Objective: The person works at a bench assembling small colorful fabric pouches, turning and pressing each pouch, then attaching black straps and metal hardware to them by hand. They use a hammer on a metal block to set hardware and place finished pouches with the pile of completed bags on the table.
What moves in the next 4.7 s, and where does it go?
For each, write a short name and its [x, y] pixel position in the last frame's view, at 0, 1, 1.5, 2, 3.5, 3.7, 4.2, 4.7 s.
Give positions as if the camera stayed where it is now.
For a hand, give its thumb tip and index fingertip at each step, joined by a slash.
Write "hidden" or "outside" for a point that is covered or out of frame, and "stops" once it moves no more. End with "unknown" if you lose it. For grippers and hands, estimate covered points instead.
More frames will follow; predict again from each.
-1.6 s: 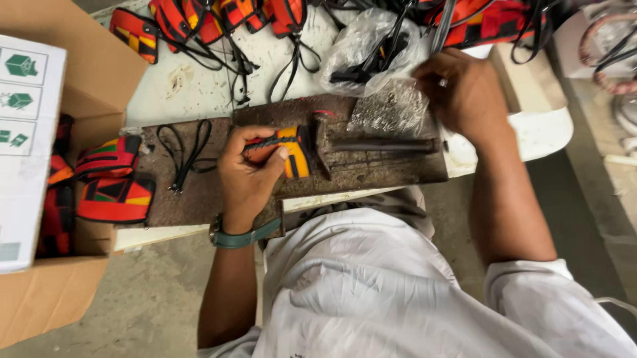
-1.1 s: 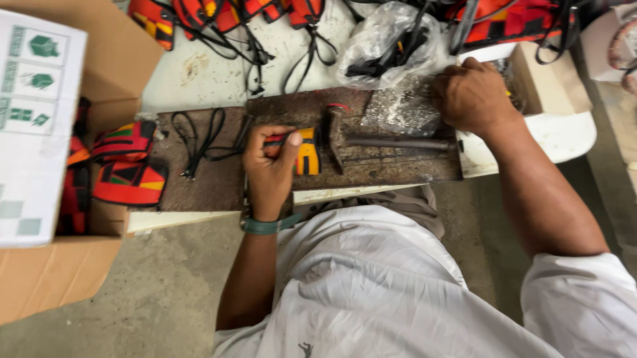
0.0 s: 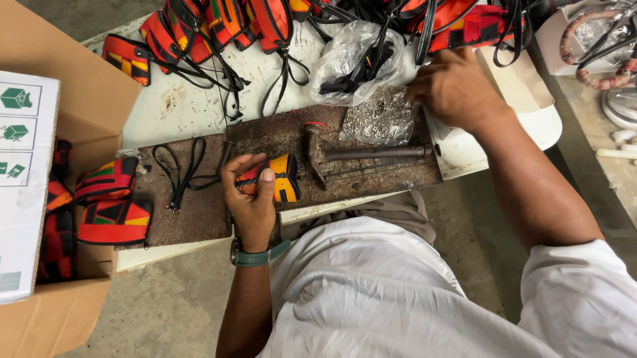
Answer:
small red and yellow patchwork pouch: [273, 179] [316, 129] [346, 96] [330, 127] [337, 130] [333, 125] [320, 139] [351, 197]
left hand: [269, 171]/[250, 158] [407, 16]/outside [355, 83]/[342, 70] [330, 127]/[313, 114] [333, 123]/[317, 111] [332, 123]/[315, 110] [279, 140]/[275, 112] [330, 190]/[337, 177]
right hand: [421, 97]/[414, 100] [380, 108]/[381, 105] [391, 107]/[383, 99] [349, 118]/[368, 104] [354, 120]/[376, 102] [359, 126]/[377, 102] [333, 133]/[336, 94] [363, 174]/[339, 149]

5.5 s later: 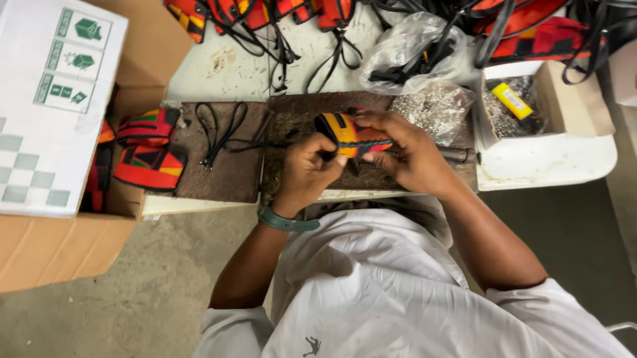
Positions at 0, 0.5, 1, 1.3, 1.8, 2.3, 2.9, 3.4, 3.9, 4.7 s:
small red and yellow patchwork pouch: [352, 135] [343, 148] [344, 148] [327, 113] [307, 115] [306, 119] [312, 124] stops
black wrist strap with metal ring: [254, 145] [254, 145] [254, 145] [254, 145] [274, 145] [264, 167] [328, 196] [333, 238] [331, 200] [322, 192]
left hand: [347, 157]/[339, 152] [347, 164]/[354, 151] [345, 174]/[349, 165] [326, 147]/[325, 141] [271, 154]/[268, 139] [265, 131]/[274, 130] [324, 162]/[339, 157] [369, 224]/[373, 221] [337, 170]/[334, 171] [321, 166]/[318, 163]
right hand: [365, 160]/[359, 120] [364, 173]/[352, 148] [361, 176]/[358, 153] [343, 154]/[338, 130] [326, 148]/[314, 120] [321, 165]/[311, 137] [342, 164]/[338, 163] [379, 220]/[375, 219] [409, 51]/[414, 50] [443, 30]/[435, 15]

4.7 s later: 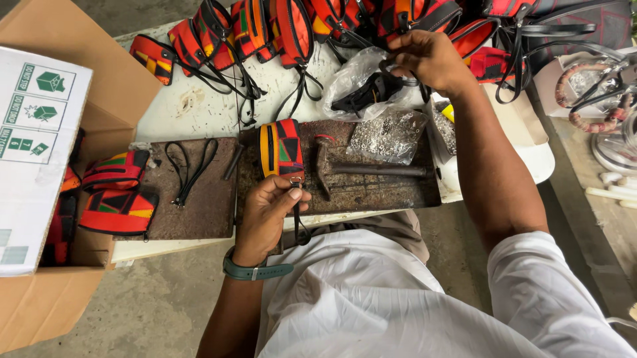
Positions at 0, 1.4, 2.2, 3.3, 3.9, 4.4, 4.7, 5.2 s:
large red patchwork pouch: [423, 18] [423, 18] [420, 26] [372, 56] [424, 32] [480, 6] [473, 7] [473, 7]
red pouch with orange lining: hidden outside [430, 16] stops
left hand: [295, 191]/[292, 188] [292, 194]/[292, 193] [289, 198]/[288, 195] [294, 200]/[293, 197] [291, 202]/[290, 200] [294, 202]/[292, 201] [290, 202]/[289, 199] [298, 191]/[296, 187]
right hand: [394, 58]/[386, 46] [446, 2]/[441, 3] [401, 38]/[421, 42] [392, 92]/[405, 80] unknown

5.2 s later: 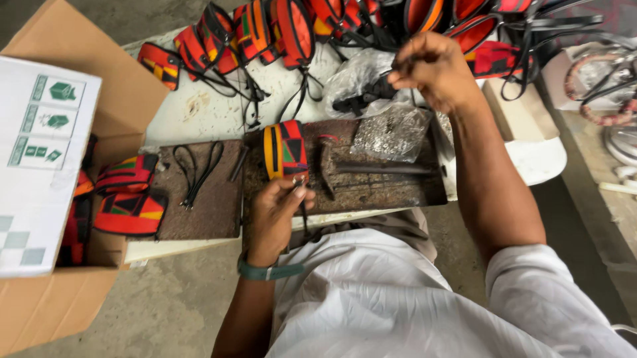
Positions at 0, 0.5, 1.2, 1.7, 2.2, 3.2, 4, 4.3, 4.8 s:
black wrist strap with metal ring: [304, 214] [343, 187] [341, 190] [329, 202] [344, 192] [326, 172] [327, 176] [375, 176] [376, 190]
small black leather tab: [396, 72] [349, 154] [361, 156] [346, 175] [348, 188] [339, 168] [346, 173] [392, 153] [390, 135]
left hand: [301, 190]/[299, 186] [334, 158]/[335, 153] [344, 170]/[343, 153] [338, 180]/[341, 164] [341, 202]/[341, 186] [332, 181]/[328, 161] [338, 185]/[335, 164] [269, 153]/[269, 145] [281, 112]/[282, 118]
right hand: [400, 71]/[401, 56] [357, 161]/[361, 151] [354, 166]/[359, 154] [357, 182]/[357, 172] [353, 193]/[360, 189] [348, 180]/[354, 168] [351, 184]/[359, 174] [390, 159]/[400, 155] [385, 142]/[389, 134]

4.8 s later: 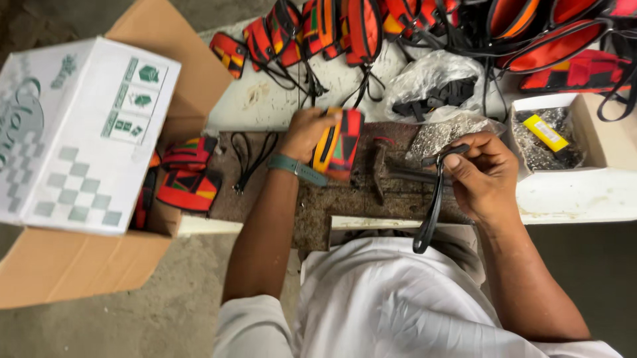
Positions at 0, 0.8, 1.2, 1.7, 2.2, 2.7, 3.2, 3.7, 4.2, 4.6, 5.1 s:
small red and yellow patchwork pouch: [337, 143] [363, 153] [366, 165] [367, 165] [365, 154] [361, 160] [358, 164] [366, 153] [369, 134] [380, 130] [388, 127]
black wrist strap with metal ring: [432, 207] [420, 207] [413, 213] [418, 218] [422, 224] [425, 232] [384, 222] [389, 211] [398, 199] [396, 173] [408, 179]
small black leather tab: [457, 150] [400, 158] [383, 165] [384, 170] [380, 177] [366, 184] [354, 191] [362, 175] [363, 154] [380, 154] [383, 155]
left hand: [341, 114]/[341, 119] [357, 165]/[355, 158] [360, 163]/[363, 163] [361, 169]/[368, 163] [371, 173]/[373, 174] [370, 186]/[374, 181] [351, 180]/[354, 172] [358, 163]/[364, 157] [358, 137]/[365, 129] [375, 140]/[379, 125] [373, 144]/[380, 130]
right hand: [450, 157]/[456, 149] [396, 174]/[403, 145] [385, 181]/[391, 148] [389, 179]/[399, 157] [389, 183]/[405, 165] [381, 190]/[392, 170] [529, 145]/[529, 139] [545, 141]/[547, 145] [551, 129]/[552, 125] [403, 191]/[401, 187] [403, 197]/[400, 191]

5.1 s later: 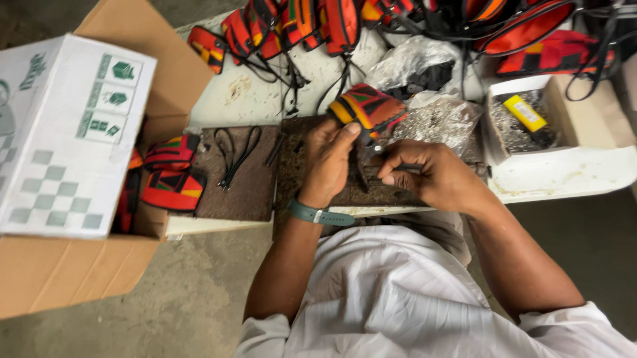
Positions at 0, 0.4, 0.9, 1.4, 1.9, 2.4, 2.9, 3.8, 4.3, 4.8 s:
small red and yellow patchwork pouch: [367, 110] [366, 106] [353, 108] [352, 126] [360, 116] [355, 116] [359, 130] [374, 151] [365, 147] [365, 151]
black wrist strap with metal ring: [390, 162] hidden hidden hidden hidden hidden [406, 188] [419, 104] [443, 142] [426, 151]
small black leather tab: [365, 139] hidden hidden hidden hidden hidden [393, 154] [370, 133] [361, 129] [341, 140]
left hand: [354, 129]/[361, 115] [370, 138]/[376, 131] [376, 150]/[376, 142] [386, 162]/[383, 156] [384, 154]/[383, 145] [389, 162]/[391, 147] [385, 150]/[388, 147] [367, 154]/[371, 139] [363, 146]/[366, 143] [358, 147]/[358, 144]
right hand: [387, 179]/[383, 174] [386, 156]/[403, 144] [387, 154]/[419, 138] [397, 157]/[401, 114] [397, 156]/[399, 151] [401, 157]/[410, 132] [401, 155]/[401, 125] [388, 122]/[378, 129] [369, 136]/[365, 116] [366, 136]/[362, 121]

